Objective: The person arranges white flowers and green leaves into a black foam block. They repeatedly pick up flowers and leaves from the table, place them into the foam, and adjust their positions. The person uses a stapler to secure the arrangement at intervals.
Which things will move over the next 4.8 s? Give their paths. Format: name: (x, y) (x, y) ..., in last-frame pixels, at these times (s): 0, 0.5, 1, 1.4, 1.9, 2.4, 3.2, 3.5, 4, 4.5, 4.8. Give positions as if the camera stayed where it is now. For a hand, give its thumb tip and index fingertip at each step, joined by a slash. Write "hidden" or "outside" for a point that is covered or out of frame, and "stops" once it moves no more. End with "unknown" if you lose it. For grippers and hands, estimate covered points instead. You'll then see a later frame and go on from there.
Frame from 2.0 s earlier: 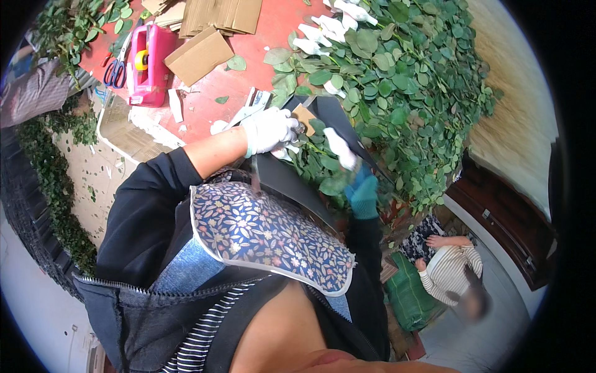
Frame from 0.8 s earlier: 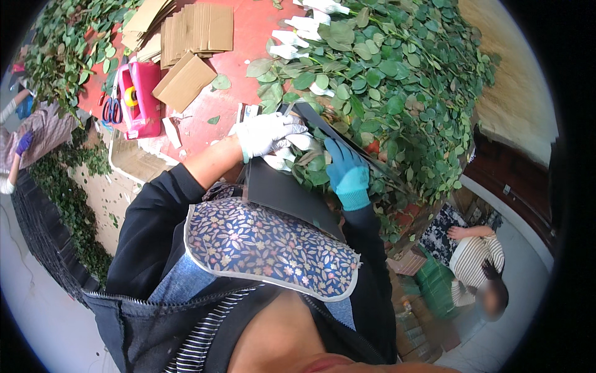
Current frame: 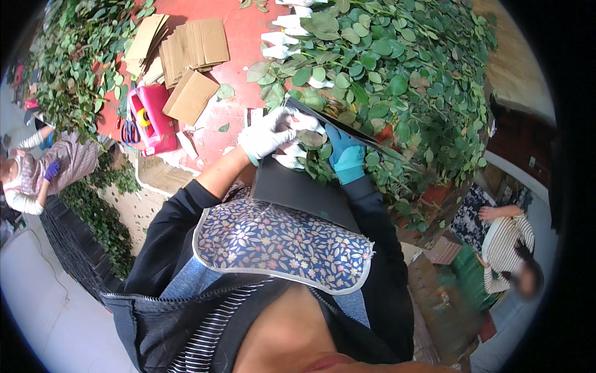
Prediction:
white mesh bud sleeve: (305, 122) (301, 127) (266, 119) hidden hidden hidden hidden hidden hidden hidden hidden
white mesh bud sleeve: hidden (291, 135) (291, 135) (291, 135) (250, 141) hidden hidden hidden hidden hidden hidden
white mesh bud sleeve: (293, 150) (293, 150) (293, 150) (293, 150) (293, 150) (214, 139) hidden hidden hidden hidden hidden
white mesh bud sleeve: (288, 161) (288, 161) (288, 161) (288, 161) (288, 161) (288, 161) (287, 160) (240, 148) hidden hidden hidden
left hand: (294, 134)/(295, 120) (261, 109)/(258, 106) (280, 117)/(276, 113) (254, 109)/(254, 109) (257, 127)/(260, 118) (205, 139)/(203, 136) (279, 156)/(283, 154) (231, 152)/(231, 150) (284, 163)/(293, 163) (281, 162)/(288, 159) (280, 155)/(294, 149)
right hand: (331, 140)/(328, 124) (329, 143)/(326, 125) (323, 140)/(324, 126) (323, 146)/(323, 129) (326, 145)/(326, 126) (328, 143)/(329, 125) (306, 169)/(313, 163) (308, 168)/(317, 169) (310, 168)/(318, 166) (304, 160)/(313, 158) (309, 154)/(313, 147)

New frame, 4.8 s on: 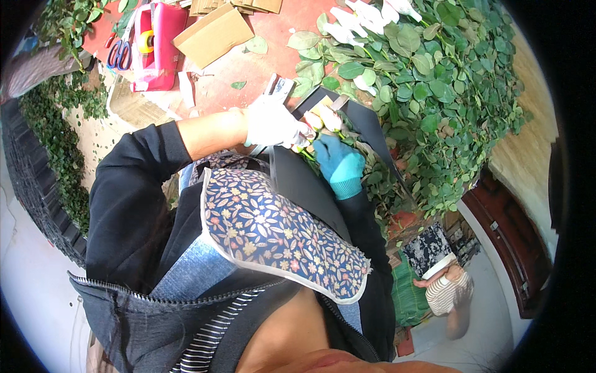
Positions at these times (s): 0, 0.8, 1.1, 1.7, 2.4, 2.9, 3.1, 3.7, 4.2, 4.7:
pink rose with leafy stem: (345, 132) (340, 123) (341, 125) (346, 125) (339, 124) (325, 120) (316, 124) (316, 116) (332, 141) (344, 160)
left hand: (289, 135)/(305, 134) (278, 130)/(290, 133) (286, 122)/(297, 123) (301, 135)/(313, 132) (303, 131)/(319, 127) (297, 128)/(313, 122) (286, 138)/(306, 134) (288, 136)/(304, 132) (284, 139)/(301, 134) (281, 133)/(301, 129)
right hand: (318, 144)/(323, 138) (321, 135)/(327, 133) (321, 138)/(327, 138) (330, 138)/(338, 131) (326, 138)/(332, 128) (332, 121)/(337, 117) (318, 135)/(320, 131) (321, 123)/(326, 116) (346, 165)/(355, 152) (357, 184)/(364, 174)

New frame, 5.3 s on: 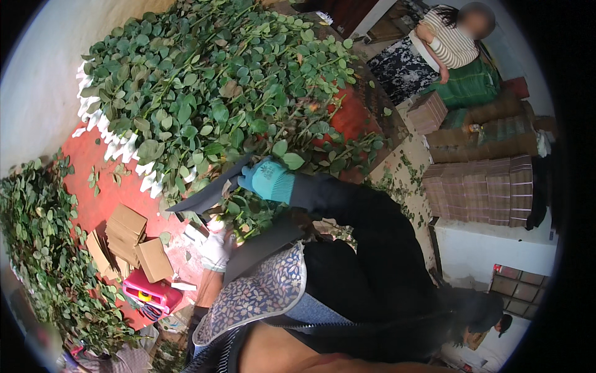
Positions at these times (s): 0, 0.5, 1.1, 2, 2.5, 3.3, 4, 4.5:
pink rose with leafy stem: (240, 207) (242, 198) (245, 192) (229, 199) (225, 199) (227, 198) (225, 205) (224, 210)
left hand: (235, 238)/(229, 224) (237, 236)/(234, 228) (239, 230)/(235, 220) (234, 228)/(235, 220) (231, 218)/(231, 209) (223, 212)/(227, 203) (221, 220)/(221, 220) (215, 234)/(213, 220)
right hand: (255, 184)/(248, 177) (265, 179)/(260, 175) (264, 174)/(251, 168) (239, 199)/(222, 191) (235, 196)/(223, 191) (236, 206)/(233, 201) (245, 209)/(234, 200) (233, 206)/(222, 195)

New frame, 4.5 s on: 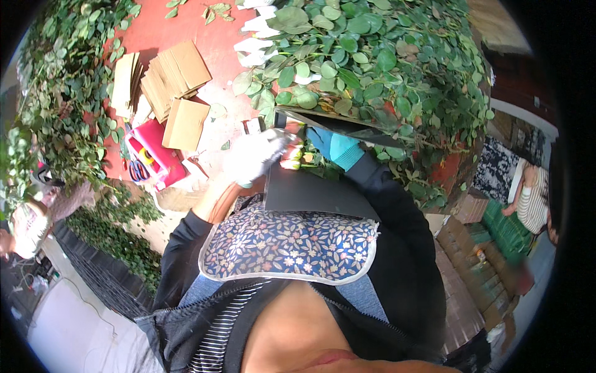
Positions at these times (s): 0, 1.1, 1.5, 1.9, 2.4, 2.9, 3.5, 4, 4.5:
pink rose with leafy stem: (298, 131) (299, 124) (314, 113) stops
left hand: (278, 148)/(288, 134) (289, 125)/(295, 114) (282, 202)/(298, 191) (263, 299)/(205, 270) (169, 254)/(168, 258) (234, 274)/(271, 274) (295, 128)/(308, 111) (265, 226)/(269, 218) (311, 147)/(311, 117)
right hand: (310, 133)/(309, 117) (311, 130)/(309, 111) (353, 136)/(349, 120) (354, 139)/(352, 123) (318, 132)/(304, 120) (315, 131)/(303, 121) (324, 132)/(318, 122) (391, 229)/(385, 220) (309, 253)/(309, 248)

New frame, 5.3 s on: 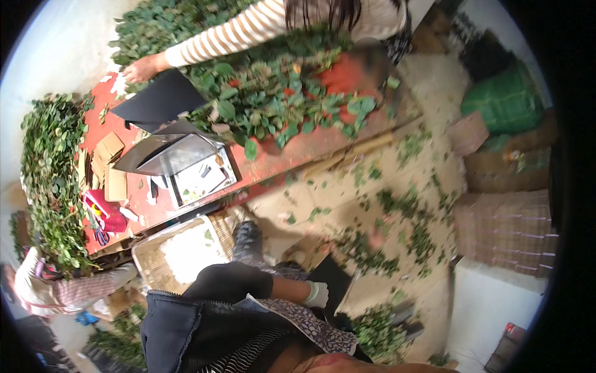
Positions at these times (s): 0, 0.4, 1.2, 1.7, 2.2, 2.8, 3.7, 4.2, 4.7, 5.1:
black corrugated sheet: (330, 283) (366, 277) (349, 167) outside (174, 24) (201, 37) (201, 104) (195, 102) (202, 90) (200, 81)
brown cardboard piece: (116, 184) (116, 184) (116, 184) (116, 184) (116, 184) (116, 184) (114, 187) (122, 181) (146, 144) (191, 140)
left hand: (316, 293)/(316, 289) (338, 270)/(339, 262) (279, 232)/(303, 187) (105, 129)/(122, 92) (158, 125)/(164, 121) (175, 139)/(179, 135) (143, 171)/(129, 169) (120, 191)/(118, 192) (144, 151)/(148, 150) (197, 142)/(196, 140)
right hand: (355, 276)/(355, 267) (329, 109)/(315, 90) (373, 114)/(366, 102) unknown

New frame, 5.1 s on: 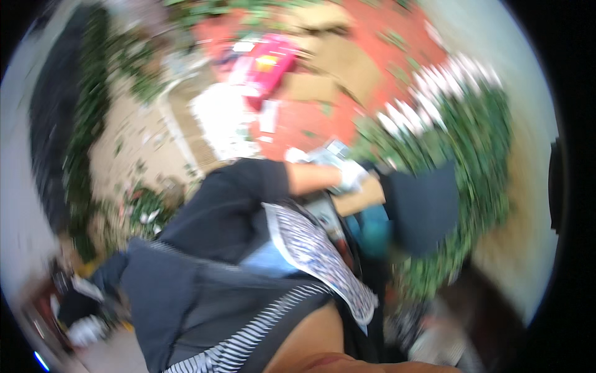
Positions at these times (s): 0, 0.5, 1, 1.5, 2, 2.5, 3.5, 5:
black corrugated sheet: (410, 210) (411, 201) (414, 195) (402, 194) (392, 193) (388, 209) (369, 203) (376, 197)
brown cardboard piece: (359, 196) (373, 184) (381, 179) (359, 190) (355, 190) (347, 200) (348, 191) (344, 196)
left hand: (356, 192)/(358, 183) (327, 158)/(313, 161) (216, 281)/(210, 282) (298, 179)/(296, 176) (344, 178)/(361, 170) (345, 192)/(361, 177) (334, 194)/(358, 180) (336, 198)/(354, 182)
right hand: (350, 212)/(364, 194) (379, 206)/(389, 188) (381, 198)/(391, 179) (353, 203)/(369, 183) (344, 204)/(366, 186) (337, 210)/(360, 195) (386, 185)/(372, 180) (417, 184)/(418, 175)

